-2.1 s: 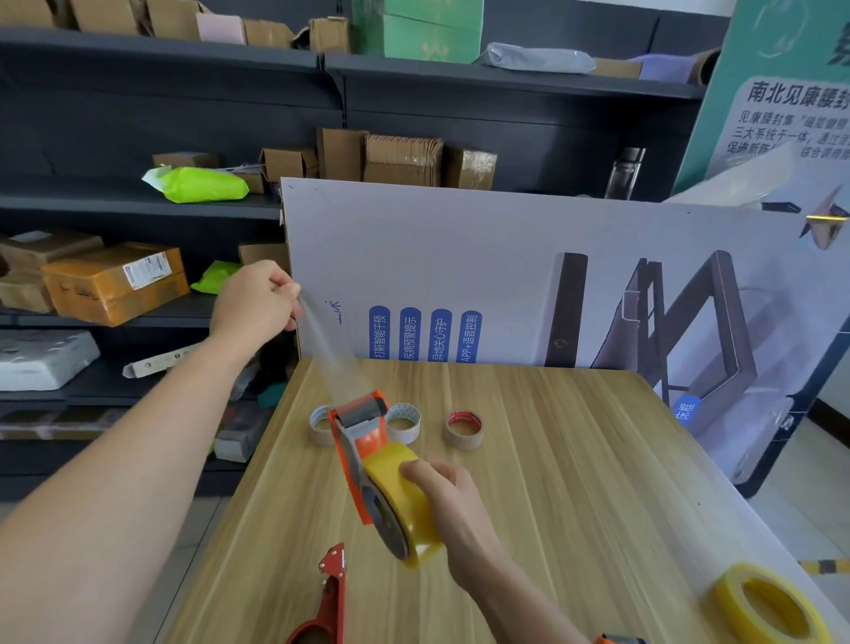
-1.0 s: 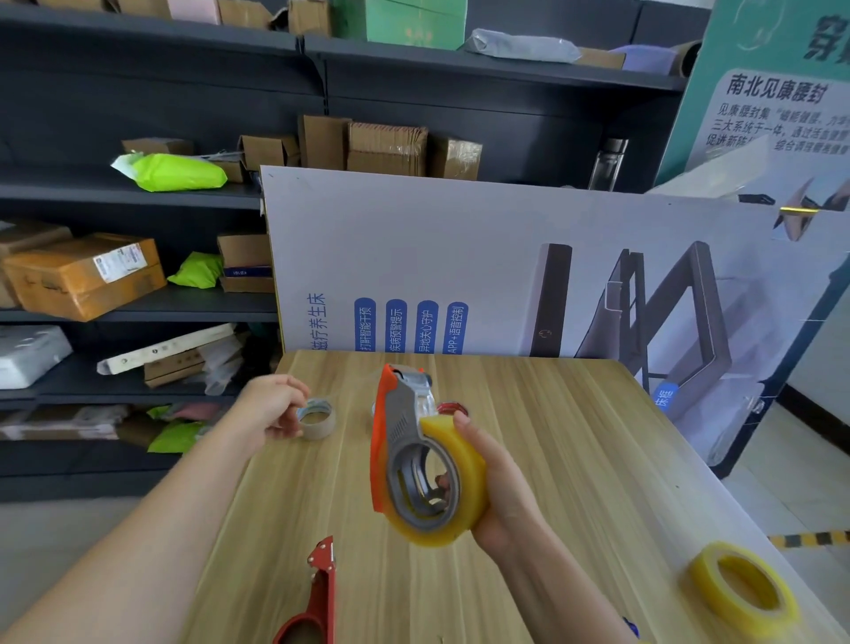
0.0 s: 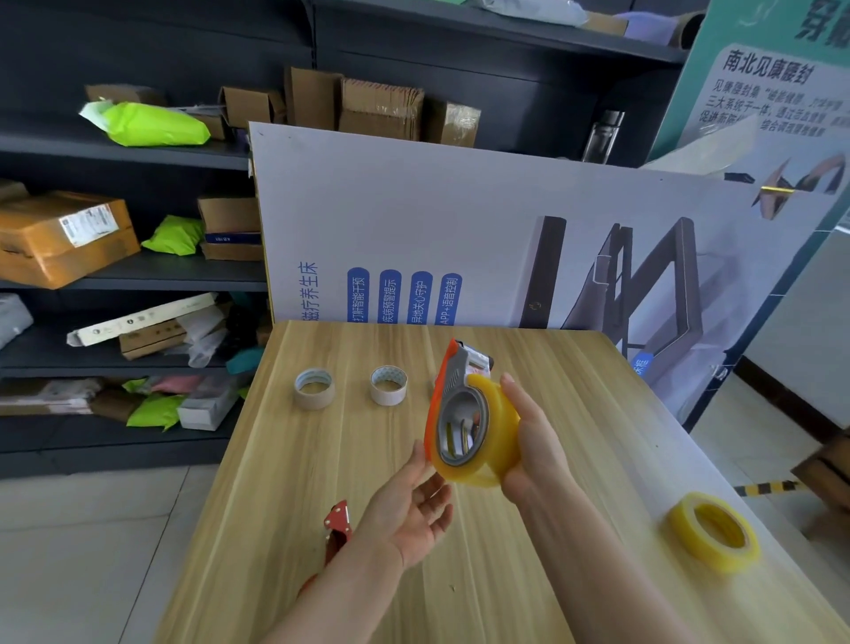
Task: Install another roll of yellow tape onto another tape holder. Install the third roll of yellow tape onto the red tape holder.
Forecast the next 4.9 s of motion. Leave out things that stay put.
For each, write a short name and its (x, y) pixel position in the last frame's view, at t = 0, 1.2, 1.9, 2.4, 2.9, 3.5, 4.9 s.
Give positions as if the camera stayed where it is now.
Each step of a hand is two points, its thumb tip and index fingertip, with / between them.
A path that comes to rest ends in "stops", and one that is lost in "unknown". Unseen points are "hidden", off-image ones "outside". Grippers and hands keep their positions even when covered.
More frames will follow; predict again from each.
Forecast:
orange and grey tape dispenser with yellow tape: (467, 420) outside outside outside (483, 625) stops
yellow tape roll: (713, 532) (713, 532) (713, 532) (713, 532) (713, 532) (717, 528) (719, 432)
left hand: (433, 444)/(448, 459) outside outside outside/(497, 629) (540, 580)/(533, 559) (676, 517)/(666, 510) (738, 407)/(755, 387)
right hand: (494, 375)/(474, 388) (500, 626)/outside (489, 624)/(487, 638) (495, 623)/outside (606, 579)/(609, 561) (762, 546)/(765, 534) (807, 424)/(769, 425)

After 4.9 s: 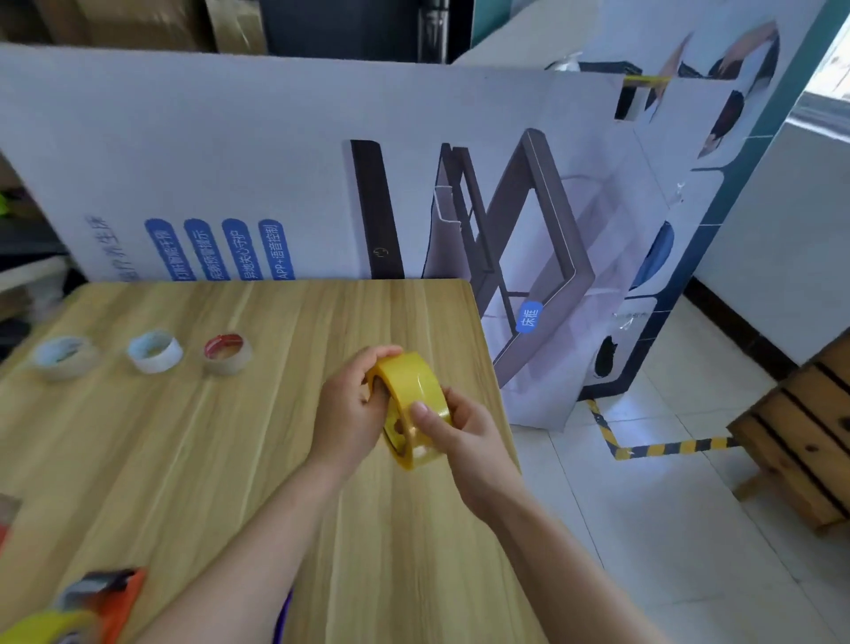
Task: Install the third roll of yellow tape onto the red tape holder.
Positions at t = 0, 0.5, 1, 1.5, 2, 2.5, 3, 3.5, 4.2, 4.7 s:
yellow tape roll: (410, 409) (262, 410) outside outside outside outside outside outside outside outside
left hand: (386, 381)/(403, 354) (221, 393)/(223, 342) outside outside outside outside outside outside outside outside
right hand: (411, 407)/(404, 405) (239, 419)/(216, 393) outside outside outside outside outside outside outside outside

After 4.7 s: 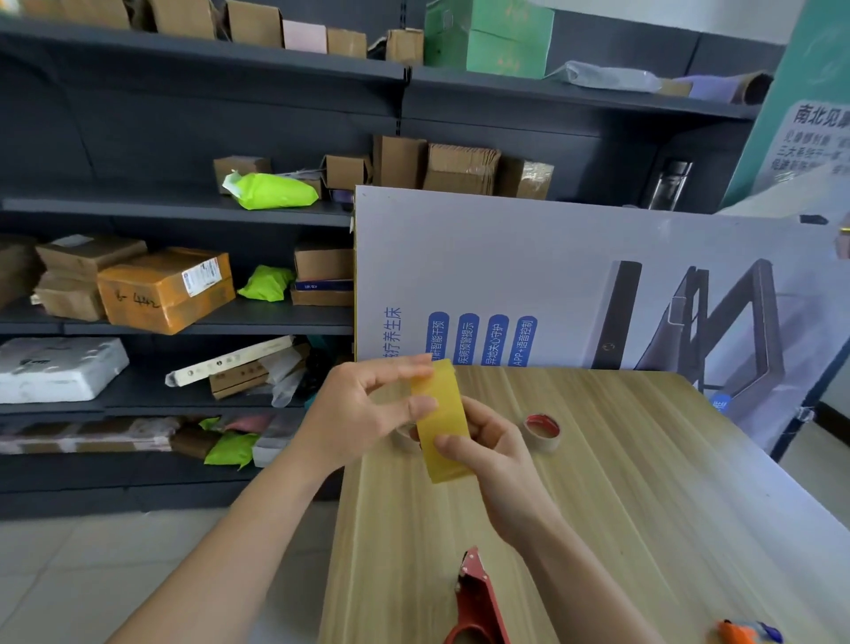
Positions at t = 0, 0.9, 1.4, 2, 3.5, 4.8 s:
yellow tape roll: (441, 421) (440, 462) (472, 538) (459, 642) outside (490, 507)
red tape holder: (475, 605) (475, 605) (475, 605) (475, 605) (495, 621) (475, 460)
left hand: (436, 401)/(436, 365) (387, 391)/(400, 401) (463, 516)/(452, 511) (448, 608)/(457, 589) (459, 616)/(468, 598) (469, 418)/(470, 391)
right hand: (436, 434)/(424, 395) (421, 448)/(435, 457) (441, 570)/(463, 542) (506, 640)/(503, 633) outside (482, 479)/(466, 492)

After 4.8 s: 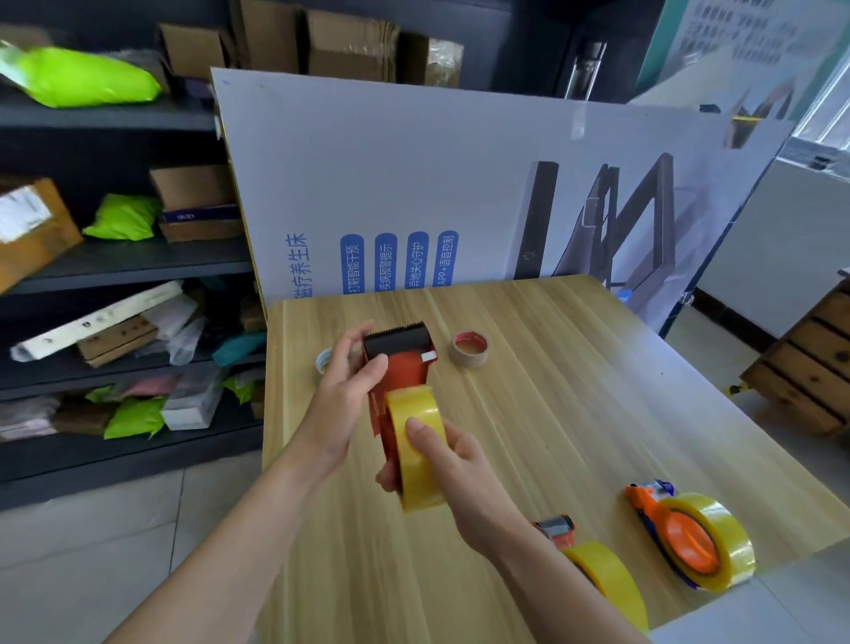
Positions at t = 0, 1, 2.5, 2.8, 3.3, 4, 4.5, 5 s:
yellow tape roll: (417, 447) (400, 422) (395, 451) (406, 445) (411, 438) (402, 456) (398, 447) (400, 460)
red tape holder: (397, 398) (368, 353) (365, 411) (374, 405) (377, 390) (370, 426) (366, 421) (369, 433)
left hand: (385, 354)/(384, 323) (384, 352)/(376, 357) (331, 271)/(344, 276) (375, 256)/(365, 296) (383, 307)/(359, 312) (376, 262)/(358, 276) (333, 204)/(313, 221) (321, 189)/(301, 207)
right hand: (405, 420)/(390, 435) (377, 397)/(374, 409) (371, 404)/(369, 438) (383, 401)/(380, 428) (386, 405)/(388, 421) (380, 402)/(381, 430) (380, 427)/(374, 434) (377, 423)/(373, 436)

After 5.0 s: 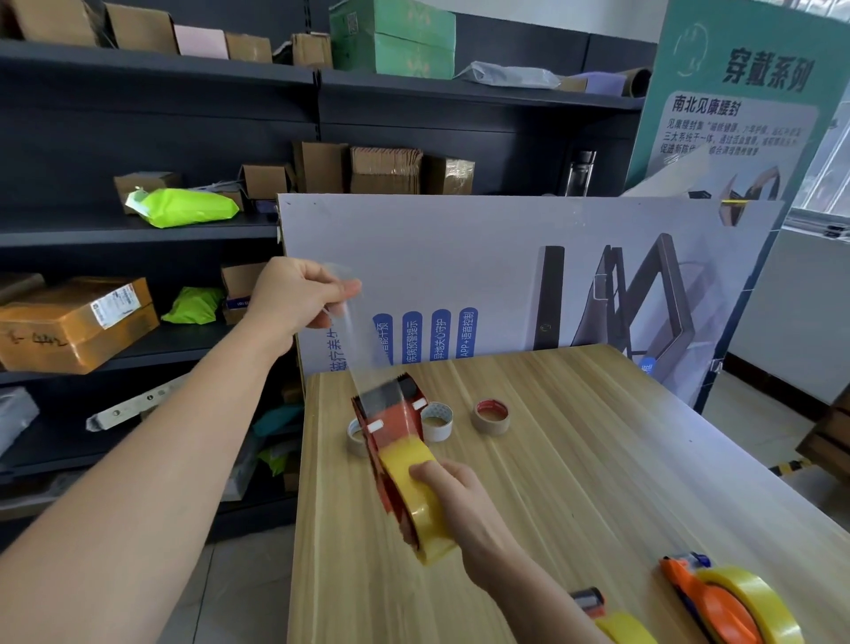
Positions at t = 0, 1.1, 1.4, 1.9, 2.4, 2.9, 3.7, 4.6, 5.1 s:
yellow tape roll: (418, 498) (428, 489) (434, 485) (444, 459) (455, 433) (442, 448) (423, 447) (394, 453) (403, 437)
red tape holder: (390, 446) (390, 442) (392, 444) (413, 425) (430, 407) (417, 425) (396, 425) (358, 428) (367, 407)
left hand: (360, 283)/(345, 296) (315, 278)/(297, 285) (314, 296)/(298, 301) (339, 392)/(330, 371) (414, 431)/(422, 437) (406, 450)/(411, 445) (381, 443)/(387, 441) (270, 403)/(275, 404) (296, 426)/(307, 423)
right hand: (399, 463)/(397, 479) (420, 467)/(415, 466) (434, 467)/(421, 486) (464, 429)/(436, 450) (479, 395)/(458, 406) (457, 409)/(438, 436) (437, 406)/(415, 430) (403, 415)/(386, 437) (414, 397)/(391, 422)

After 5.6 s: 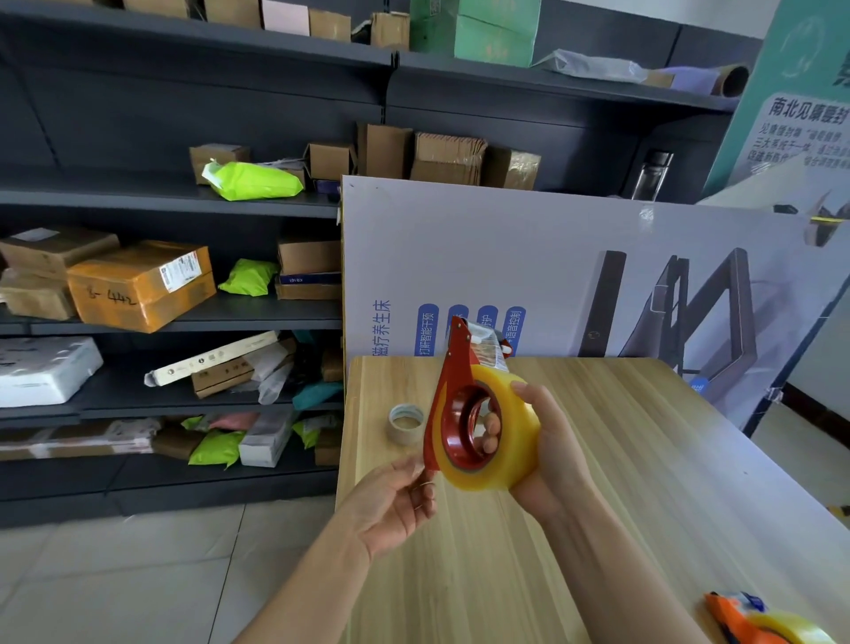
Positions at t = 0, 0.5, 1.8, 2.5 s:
yellow tape roll: (485, 429) (551, 482) outside outside
red tape holder: (456, 401) (523, 454) outside outside
left hand: (428, 465)/(440, 463) (485, 505)/(501, 529) outside outside
right hand: (503, 389)/(481, 411) (551, 427)/(527, 447) outside outside

